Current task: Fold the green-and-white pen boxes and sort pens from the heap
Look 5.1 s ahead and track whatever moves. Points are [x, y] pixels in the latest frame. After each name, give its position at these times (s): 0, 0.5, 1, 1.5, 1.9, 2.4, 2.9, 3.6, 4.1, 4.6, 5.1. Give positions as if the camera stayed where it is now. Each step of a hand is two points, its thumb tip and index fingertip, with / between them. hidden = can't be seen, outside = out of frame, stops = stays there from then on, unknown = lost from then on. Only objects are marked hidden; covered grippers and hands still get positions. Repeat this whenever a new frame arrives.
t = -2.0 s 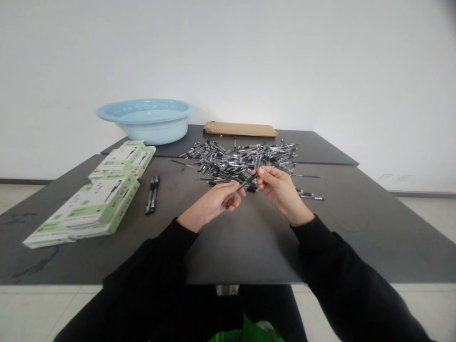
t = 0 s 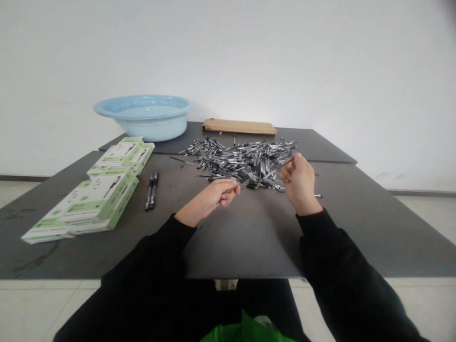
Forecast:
small clear pen cap: [289, 160] [289, 160] [289, 159] [290, 159] [290, 159] [277, 159] [262, 168] [263, 165] stops
right hand: [296, 147]/[296, 162] [297, 145]/[295, 162] [297, 144]/[295, 161] [296, 146]/[296, 161] [299, 146]/[296, 161] [279, 153]/[280, 164] [261, 163]/[263, 173] [270, 172]/[263, 158] [268, 159]/[269, 155] [264, 163]/[266, 159] [267, 161]/[270, 159]

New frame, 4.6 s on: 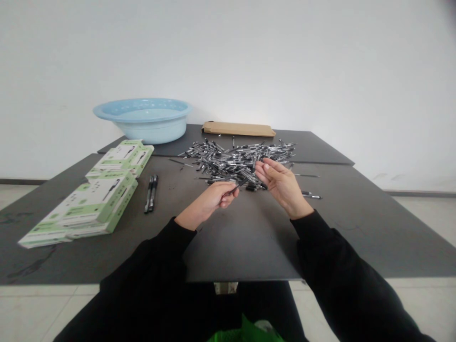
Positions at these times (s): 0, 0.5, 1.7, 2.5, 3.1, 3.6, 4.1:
small clear pen cap: [257, 166] [260, 164] [253, 177] stops
left hand: [237, 185]/[237, 197] [238, 186]/[236, 197] [237, 186]/[236, 197] [238, 182]/[238, 191] [239, 183]/[236, 191] [237, 176]/[239, 189] [237, 177]/[237, 190]
right hand: [263, 165]/[265, 161] [265, 163]/[269, 161] [253, 173]/[252, 170] [251, 174]/[252, 174] [250, 175]/[254, 179] stops

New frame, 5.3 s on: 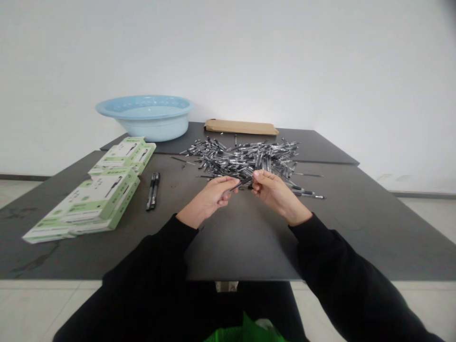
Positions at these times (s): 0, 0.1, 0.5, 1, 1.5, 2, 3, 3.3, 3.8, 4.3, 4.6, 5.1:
right hand: [253, 173]/[257, 179] [253, 173]/[258, 180] [253, 173]/[257, 179] [252, 174]/[257, 180] [252, 174]/[257, 180] [252, 174]/[256, 179] [252, 174]/[249, 176] stops

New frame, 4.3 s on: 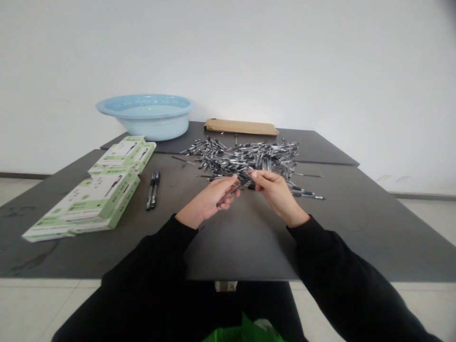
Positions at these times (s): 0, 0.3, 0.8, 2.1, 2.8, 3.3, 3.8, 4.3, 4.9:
black and clear gel pen: [233, 191] [232, 191] [234, 189] [232, 182] [236, 181] [236, 183] stops

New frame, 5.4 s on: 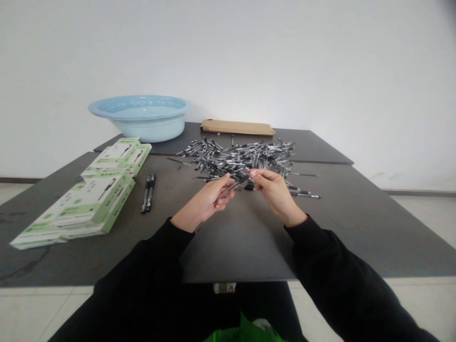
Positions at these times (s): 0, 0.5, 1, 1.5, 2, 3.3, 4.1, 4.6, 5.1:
black and clear gel pen: [232, 187] [233, 188] [231, 192] [224, 188] [196, 171] [231, 186] [231, 187] [192, 170] [189, 164]
small clear pen cap: [250, 172] [250, 173] [250, 173] [261, 171] [245, 192] [255, 170] [255, 171] [244, 193] [245, 193]
left hand: [234, 174]/[234, 186] [242, 183]/[239, 190] [241, 184]/[243, 195] [232, 178]/[235, 187] [198, 161]/[203, 164] [235, 184]/[237, 193] [235, 184]/[237, 193] [195, 164]/[199, 166] [189, 160]/[192, 164]
right hand: [249, 172]/[248, 174] [249, 173]/[248, 175] [249, 172]/[247, 174] [260, 165]/[258, 170] [246, 196]/[241, 199] [255, 170]/[252, 172] [255, 170]/[253, 174] [244, 196]/[241, 197] [244, 198]/[242, 193]

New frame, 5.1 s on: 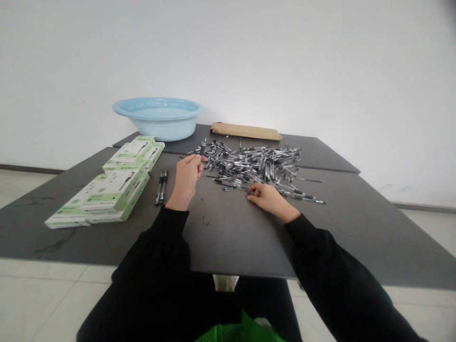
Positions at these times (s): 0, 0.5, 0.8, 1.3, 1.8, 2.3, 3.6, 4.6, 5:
small clear pen cap: [251, 194] hidden hidden hidden hidden hidden hidden [293, 212] [290, 207]
left hand: [202, 158]/[205, 163] [196, 156]/[201, 159] [195, 156]/[201, 159] [197, 156]/[202, 162] [198, 157]/[204, 162] [198, 157]/[203, 162] [208, 162]/[213, 165] stops
right hand: [250, 198]/[248, 193] [251, 181]/[246, 180] [230, 167]/[223, 169] [220, 169]/[216, 169] [222, 168]/[218, 172] [218, 170]/[215, 172] [278, 200]/[272, 198] [286, 215]/[283, 210] [292, 207]/[286, 207]

